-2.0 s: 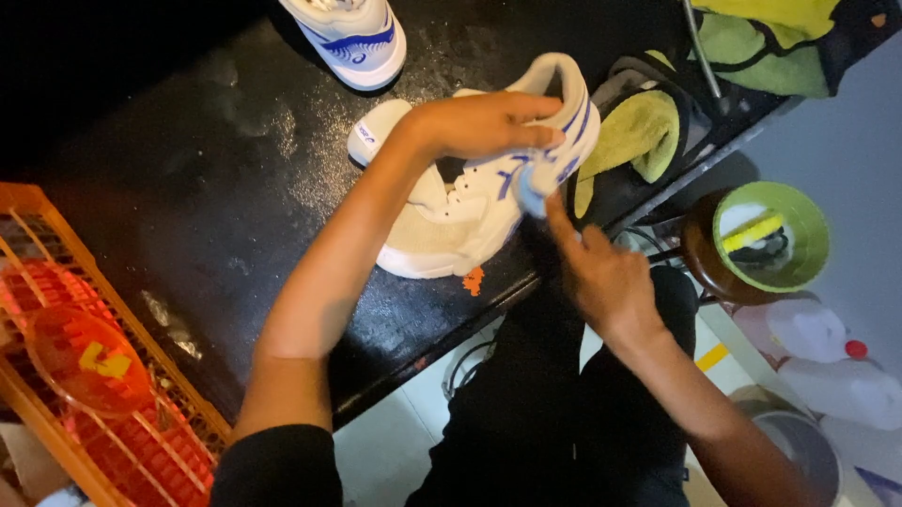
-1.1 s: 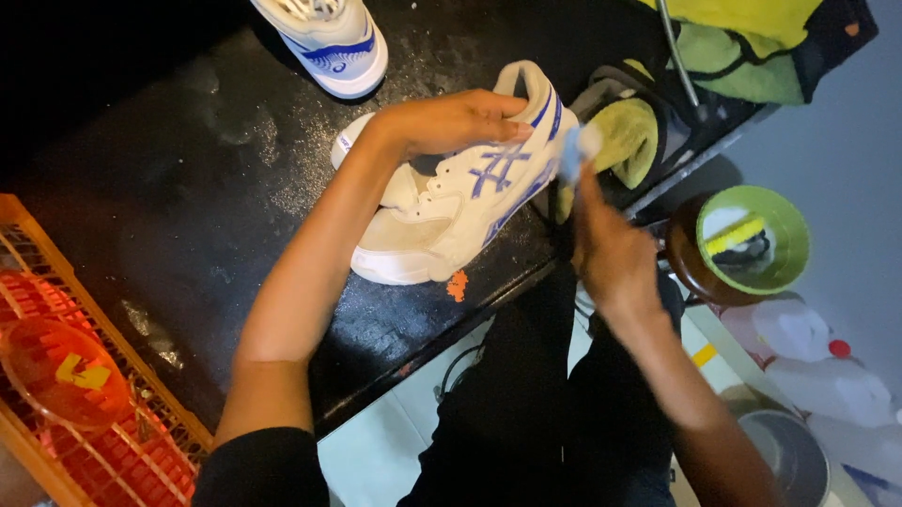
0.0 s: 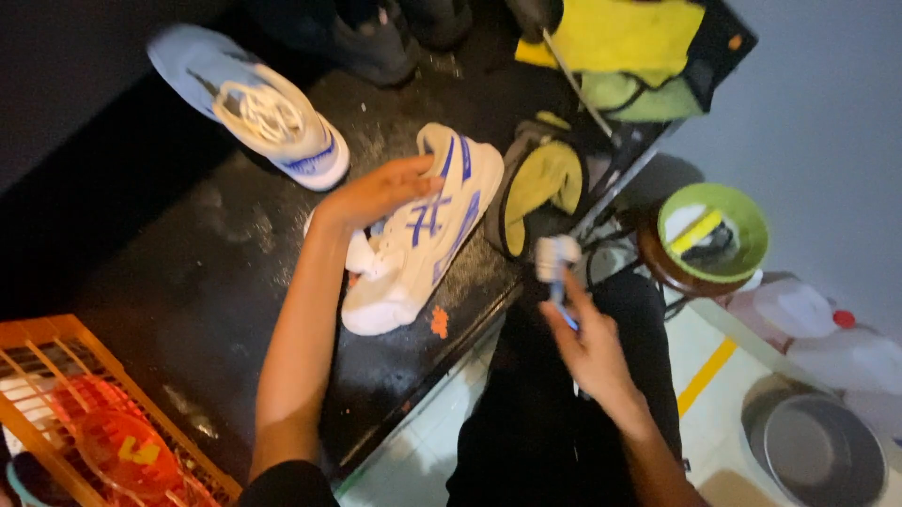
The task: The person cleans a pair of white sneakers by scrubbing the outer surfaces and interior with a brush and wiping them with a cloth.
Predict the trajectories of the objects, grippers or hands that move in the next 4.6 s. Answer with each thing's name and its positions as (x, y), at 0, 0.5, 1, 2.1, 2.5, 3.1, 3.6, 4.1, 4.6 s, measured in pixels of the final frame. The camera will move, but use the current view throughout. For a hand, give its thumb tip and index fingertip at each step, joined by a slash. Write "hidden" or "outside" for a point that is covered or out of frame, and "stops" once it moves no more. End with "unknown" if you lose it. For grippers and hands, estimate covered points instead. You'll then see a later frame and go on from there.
white sneaker with blue stripes: (423, 232) (391, 212) (372, 221) (384, 231) (395, 227) (377, 240) (374, 273) (377, 188) (340, 174)
blue brush with white bristles: (561, 293) (604, 277) (588, 208) (571, 198) (569, 212) (600, 235) (561, 271) (540, 302) (469, 299)
yellow-green and gray cloth: (543, 186) (543, 186) (543, 186) (524, 163) (532, 150) (546, 154) (521, 185) (498, 249) (424, 302)
left hand: (437, 181)/(461, 162) (372, 186)/(359, 192) (361, 200)/(379, 189) (393, 174)/(401, 176) (399, 174)/(408, 173) (384, 176)/(389, 182) (375, 159)/(395, 180) (340, 143)/(375, 158) (293, 121)/(323, 135)
right hand: (553, 315)/(562, 272) (583, 266)/(572, 244) (544, 198)/(588, 180) (563, 198)/(575, 163) (505, 198)/(495, 175) (475, 196)/(465, 167) (487, 250)/(478, 219) (491, 324)/(491, 304) (433, 317)/(426, 324)

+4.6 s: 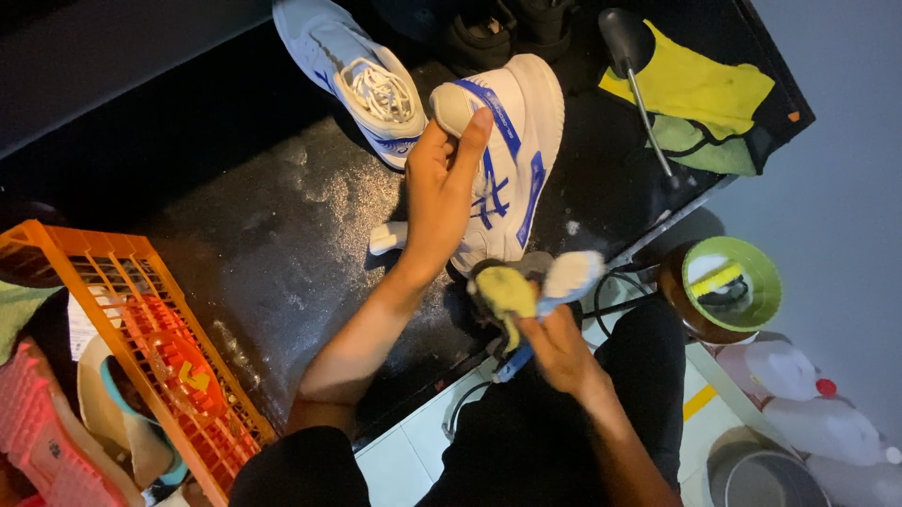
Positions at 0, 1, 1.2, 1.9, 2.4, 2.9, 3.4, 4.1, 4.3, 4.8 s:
white sneaker with blue stripes: (502, 169) (496, 186) (497, 187) (492, 179) (489, 148) (482, 154) (493, 174) (498, 151) (480, 135) (437, 147)
blue brush with white bristles: (550, 299) (764, 246) (731, 165) (525, 193) (543, 279) (661, 267) (598, 96) (541, 212) (533, 234) (665, 104)
yellow-green and gray cloth: (507, 293) (724, 195) (652, 141) (506, 169) (517, 247) (596, 262) (546, 132) (515, 212) (506, 229) (600, 158)
left hand: (483, 117)/(492, 132) (492, 121)/(501, 114) (495, 115)/(502, 114) (478, 121)/(481, 107) (453, 98)/(455, 91) (431, 84)/(449, 83) (490, 103)/(498, 107) (470, 104)/(481, 101) (441, 83)/(455, 79) (382, 79)/(409, 73)
right hand: (516, 308)/(502, 313) (789, 194)/(754, 126) (649, 228)/(654, 172) (500, 195)/(493, 222) (523, 279)/(504, 233) (663, 239)/(637, 236) (569, 125)/(573, 113) (523, 219)/(546, 206) (517, 245)/(533, 230) (639, 123)/(638, 122)

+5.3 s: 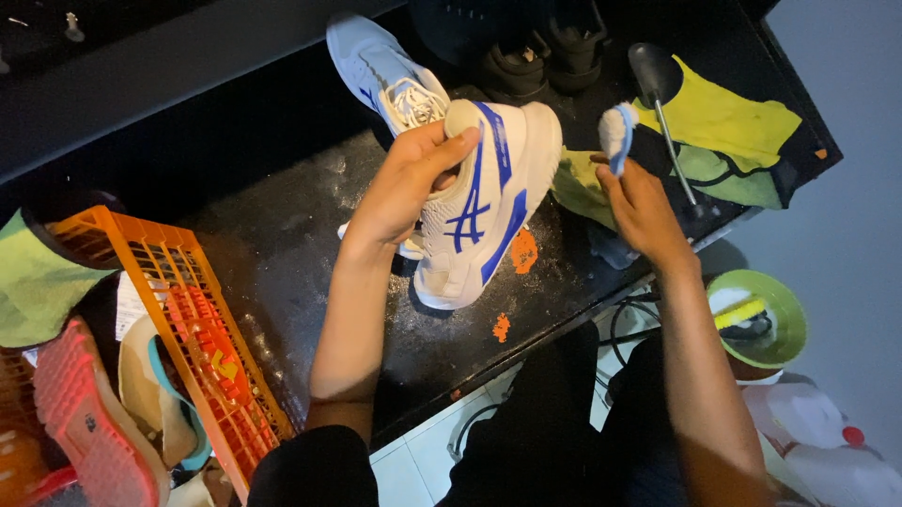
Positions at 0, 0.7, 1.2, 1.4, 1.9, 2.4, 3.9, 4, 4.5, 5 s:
white sneaker with blue stripes: (482, 204) (488, 240) (491, 248) (494, 249) (497, 249) (496, 252) (497, 256) (496, 254) (498, 257) (505, 251)
blue brush with white bristles: (619, 158) (603, 292) (617, 293) (597, 294) (577, 258) (556, 258) (598, 223) (566, 260) (598, 213) (518, 314)
left hand: (481, 136)/(495, 144) (516, 172)/(525, 186) (530, 176)/(526, 193) (529, 176)/(525, 194) (549, 189)/(533, 192) (543, 193)/(528, 185) (538, 194)/(528, 189) (538, 197)/(530, 192) (544, 200)/(532, 193) (548, 198)/(521, 202)
right hand: (598, 163)/(598, 179) (613, 282)/(583, 287) (634, 278)/(625, 300) (606, 272)/(590, 294) (581, 265)/(579, 224) (575, 287)/(549, 254) (619, 259)/(585, 216) (596, 297)/(552, 259) (617, 246)/(593, 223) (549, 356)/(500, 307)

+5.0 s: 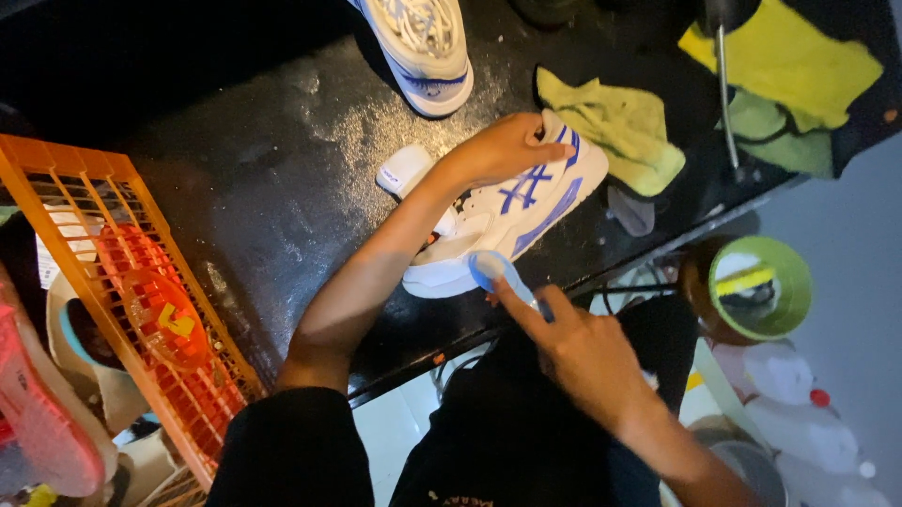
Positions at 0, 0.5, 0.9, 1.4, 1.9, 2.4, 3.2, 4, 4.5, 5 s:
blue brush with white bristles: (519, 292) (568, 244) (547, 270) (527, 303) (503, 333) (542, 287) (564, 267) (534, 312) (570, 235) (580, 212)
left hand: (571, 150)/(535, 150) (571, 150)/(532, 149) (567, 146)/(533, 146) (562, 129)/(548, 134) (571, 155)/(511, 151) (566, 147)/(512, 146) (571, 146)/(516, 140) (571, 147)/(519, 144) (557, 131)/(505, 160) (549, 132)/(502, 164)
right hand: (548, 341)/(499, 283) (587, 296)/(551, 224) (565, 317)/(529, 253) (547, 340)/(504, 294) (507, 346)/(477, 317) (564, 332)/(524, 271) (582, 305)/(547, 252) (562, 343)/(505, 300) (601, 282)/(567, 242) (617, 259)/(587, 222)

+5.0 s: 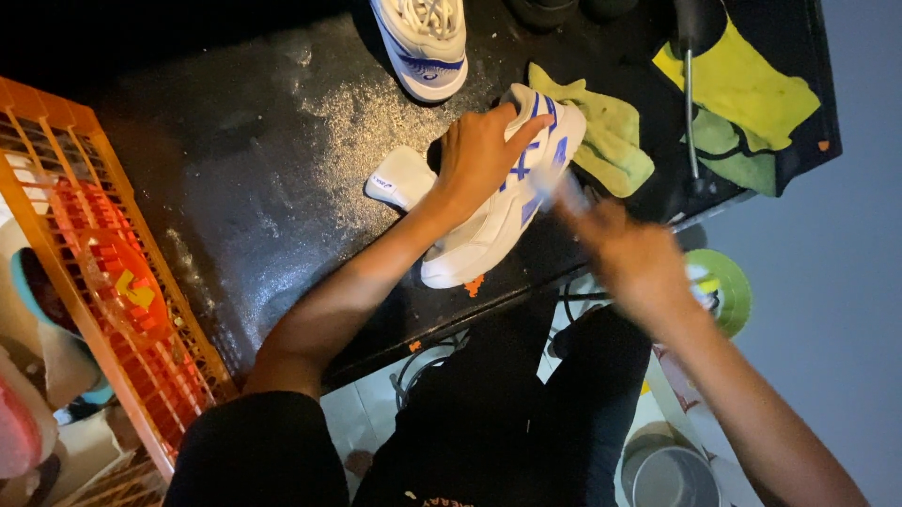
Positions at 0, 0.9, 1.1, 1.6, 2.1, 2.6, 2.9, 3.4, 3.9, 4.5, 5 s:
white sneaker with blue stripes: (503, 194) (506, 190) (508, 185) (509, 185) (515, 179) (517, 181) (521, 197) (514, 209) stops
blue brush with white bristles: (568, 197) (495, 309) (509, 295) (539, 272) (496, 311) (554, 218) (594, 195) (560, 244) (615, 197) (600, 202) (555, 247)
left hand: (548, 114)/(499, 144) (545, 120)/(502, 131) (541, 114)/(502, 124) (539, 112)/(496, 126) (542, 110)/(496, 127) (547, 111)/(504, 130) (569, 131)/(523, 153) (567, 149)/(528, 166) stops
right hand: (599, 243)/(574, 208) (514, 339)/(469, 291) (519, 336)/(492, 277) (554, 325)/(529, 257) (506, 332)/(472, 297) (570, 273)/(551, 209) (616, 245)/(596, 210) (584, 288)/(552, 247) (624, 241)/(611, 200) (613, 257)/(599, 225) (578, 293)/(551, 248)

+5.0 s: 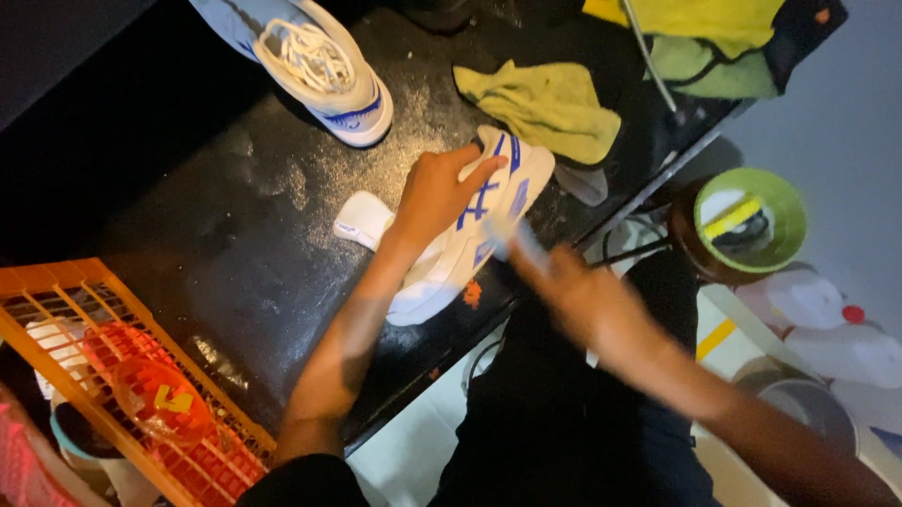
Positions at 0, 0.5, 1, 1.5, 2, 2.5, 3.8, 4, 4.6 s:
white sneaker with blue stripes: (469, 230) (469, 231) (480, 235) (486, 237) (487, 243) (486, 245) (490, 244) stops
blue brush with white bristles: (521, 246) (580, 184) (575, 207) (571, 232) (532, 267) (573, 223) (585, 224) (501, 296) (510, 291)
left hand: (495, 156)/(469, 185) (499, 168)/(478, 186) (516, 175)/(480, 187) (535, 181)/(495, 194) (534, 186)/(487, 200) (537, 190)/(493, 204) (537, 186)/(496, 209) stops
right hand: (559, 285)/(518, 249) (598, 232)/(588, 215) (598, 266)/(565, 201) (576, 283)/(559, 229) (553, 313)/(521, 258) (582, 275)/(565, 219) (592, 280)/(579, 219) (533, 332)/(504, 282) (549, 338)/(519, 289)

